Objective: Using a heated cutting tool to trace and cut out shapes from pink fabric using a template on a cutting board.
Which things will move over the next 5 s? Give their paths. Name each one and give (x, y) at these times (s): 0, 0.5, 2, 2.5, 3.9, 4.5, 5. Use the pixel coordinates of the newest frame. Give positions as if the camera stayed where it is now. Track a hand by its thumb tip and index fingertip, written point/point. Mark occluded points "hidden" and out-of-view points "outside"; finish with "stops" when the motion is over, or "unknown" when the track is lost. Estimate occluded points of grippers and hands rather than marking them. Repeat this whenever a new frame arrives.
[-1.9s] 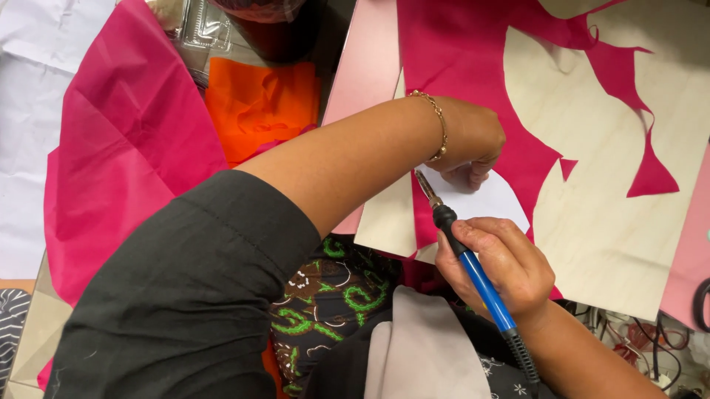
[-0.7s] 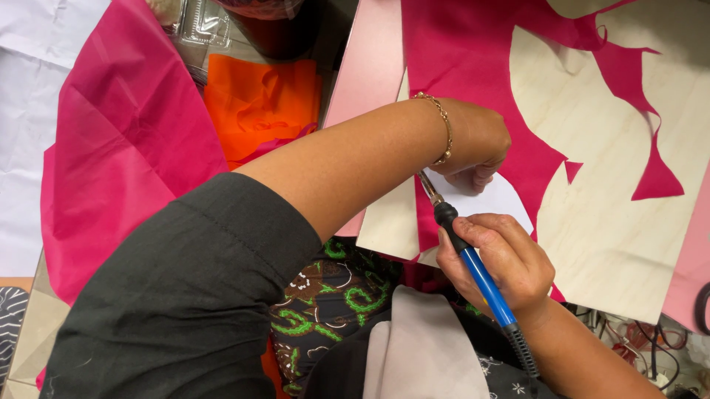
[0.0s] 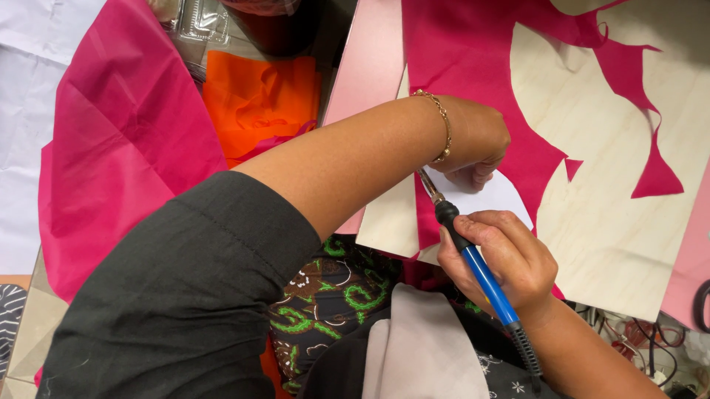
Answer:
blue soldering iron: (473, 258) (475, 260) (480, 268) (485, 276) (494, 287) (507, 289) (516, 288)
left hand: (475, 175)/(478, 180) (477, 174)/(479, 181) (475, 175)/(477, 180) (472, 182)/(462, 178) (472, 178)/(461, 176) (470, 181)/(460, 178) (465, 182)/(462, 182)
right hand: (444, 225)/(456, 225) (445, 226)/(459, 227) (448, 233)/(461, 237) (451, 244)/(472, 245) (461, 259)/(478, 254) (472, 259)/(488, 257) (479, 259)/(495, 259)

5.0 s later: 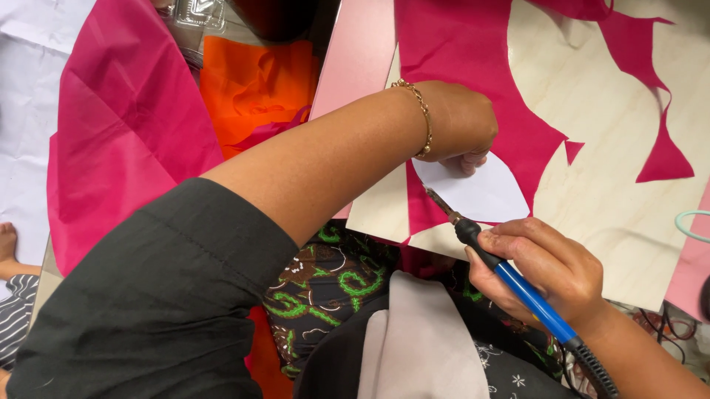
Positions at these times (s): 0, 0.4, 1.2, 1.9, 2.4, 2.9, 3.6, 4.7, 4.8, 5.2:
blue soldering iron: (507, 273) (512, 275) (519, 272) (525, 274) (533, 280) (542, 284) (549, 282) (565, 274) (566, 274) (572, 272)
left hand: (464, 167)/(462, 167) (458, 161)/(453, 164) (473, 162)/(447, 162) (472, 162)/(447, 165) (475, 162)/(450, 166) (444, 166)/(445, 167) (431, 160)/(447, 166) (431, 163)/(449, 168) (428, 163)/(448, 171) (417, 165)/(443, 171)
right hand: (471, 243)/(486, 243) (477, 245)/(490, 243) (479, 245)/(496, 242) (481, 247)/(499, 244) (489, 253)/(505, 250) (494, 259)/(514, 255) (500, 262)/(514, 252) (515, 263)/(528, 248) (518, 263)/(532, 248) (524, 261)/(538, 249)

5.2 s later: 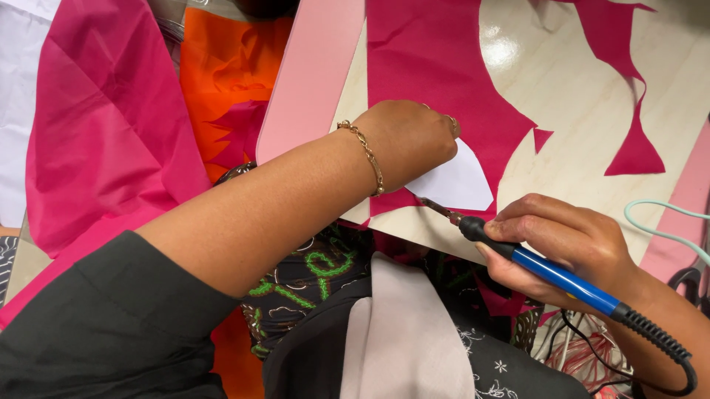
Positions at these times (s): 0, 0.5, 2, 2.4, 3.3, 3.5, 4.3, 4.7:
blue soldering iron: (525, 259) (532, 255) (533, 252) (542, 254) (556, 255) (560, 254) (570, 254) (584, 251)
left hand: (392, 149)/(419, 156) (413, 149)/(428, 163) (409, 157)/(433, 161) (399, 161)/(432, 163) (400, 160)/(429, 162) (397, 162)/(429, 163) (426, 190)/(438, 156) (412, 171)/(440, 157)
right hand: (479, 247)/(493, 234) (486, 247)/(499, 234) (487, 244)/(498, 231) (495, 247)/(508, 234) (510, 255)/(522, 234) (515, 253)/(525, 234) (519, 254)/(531, 235) (533, 253)/(546, 232)

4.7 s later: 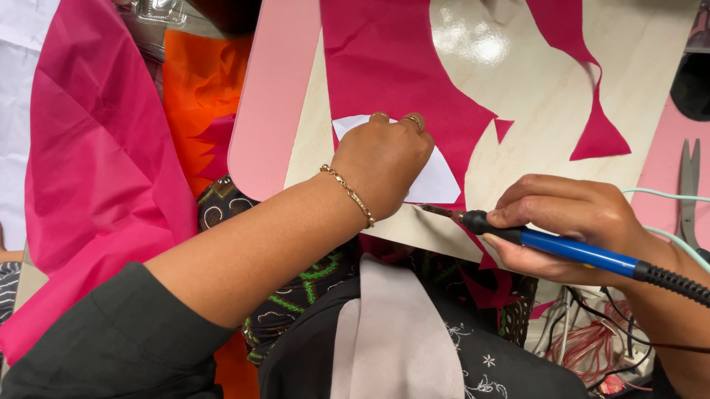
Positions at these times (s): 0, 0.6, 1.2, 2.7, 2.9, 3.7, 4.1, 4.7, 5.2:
blue soldering iron: (534, 239) (533, 232) (540, 230) (552, 232) (558, 232) (569, 233) (575, 232) (580, 232) (592, 231)
left hand: (383, 172)/(408, 157) (381, 174)/(410, 156) (408, 192)/(415, 151) (409, 194)/(415, 158) (400, 189)/(414, 160) (386, 184)/(411, 166) (378, 183)/(408, 166) (429, 201)/(413, 158) (427, 199)/(416, 160)
right hand: (487, 245)/(498, 223) (484, 237)/(494, 218) (492, 234)/(500, 218) (503, 236)/(514, 220) (507, 235)/(517, 219) (517, 237)/(527, 218) (523, 236)/(534, 217) (529, 236)/(539, 219) (539, 233)/(548, 217)

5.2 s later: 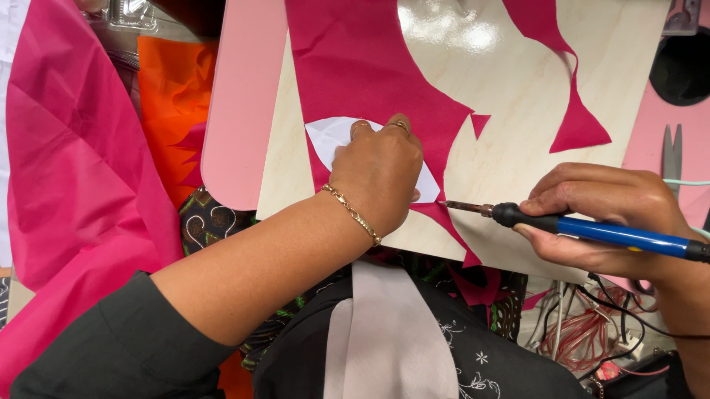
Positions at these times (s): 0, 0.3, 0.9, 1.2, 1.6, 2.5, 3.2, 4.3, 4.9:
blue soldering iron: (570, 227) (590, 233) (507, 314) (485, 309) (473, 308) (451, 313) (446, 325) (460, 278) (606, 210)
thin pink fabric strip: hidden hidden (444, 224) (444, 224) (444, 224) (444, 224) (444, 224) (435, 223) (585, 145)
left hand: (410, 197)/(396, 158) (415, 194)/(400, 163) (411, 188)/(422, 194) (421, 198)/(434, 195) (417, 196)/(435, 194) (411, 197)/(431, 193) (409, 198)/(431, 192) (376, 193)/(397, 186) (378, 203)/(408, 187)
right hand: (517, 230)/(526, 214) (530, 236)/(550, 214) (477, 270)/(500, 277) (464, 268)/(482, 275) (452, 266)/(468, 272) (435, 271)/(449, 279) (429, 285)/(442, 291) (437, 263)/(440, 258) (620, 195)/(597, 176)

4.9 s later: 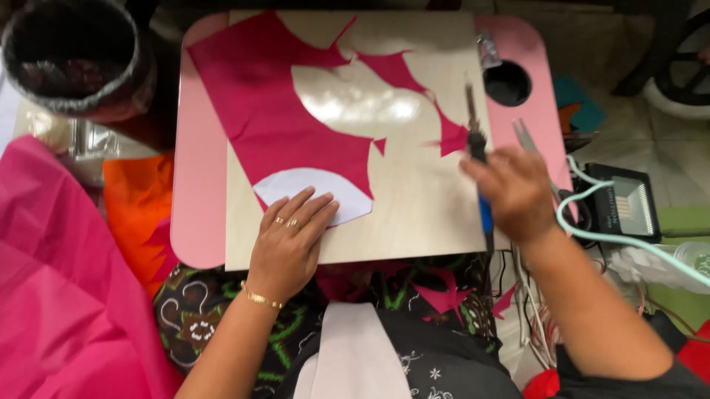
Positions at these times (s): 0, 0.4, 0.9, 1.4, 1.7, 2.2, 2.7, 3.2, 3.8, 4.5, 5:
blue soldering iron: (481, 183) (526, 90) (502, 91) stops
white petal-shaped paper template: (314, 191) (314, 191) (314, 191) (314, 191) (314, 191) (308, 205) (308, 228) (342, 263) (397, 216) (367, 229) (328, 213)
large pink fabric sheet with cutouts: (264, 102) (264, 102) (264, 102) (248, 115) (250, 85) (286, 112) stops
pink fabric petal: hidden hidden hidden hidden hidden hidden hidden (302, 232) (360, 224) (360, 190) (415, 199)
small triangular pink fabric scrap: (261, 203) (261, 203) (261, 203) (261, 203) (261, 203) (261, 203) (279, 269) (289, 319) (287, 337) hidden hidden
thin pink fabric strip: (448, 144) (495, 79) (487, 81) (518, 91) stops
left hand: (319, 225)/(338, 206) (306, 252)/(314, 232) (296, 256)/(298, 238) (341, 247)/(322, 201) (340, 245)/(323, 200) (297, 255)/(259, 231) (285, 273)/(258, 270) (306, 313)/(310, 322) (298, 330)/(297, 347) (353, 236)/(349, 216) (283, 207)/(292, 196)
right hand: (482, 169)/(465, 162) (545, 66)/(511, 74) (528, 85)/(487, 75) (357, 190)/(338, 164) (349, 161)/(341, 121) (329, 229)/(320, 164) (321, 256)/(316, 207) (344, 288)/(343, 256) (396, 246)/(408, 219) (390, 236)/(388, 218) (414, 219)/(409, 186)

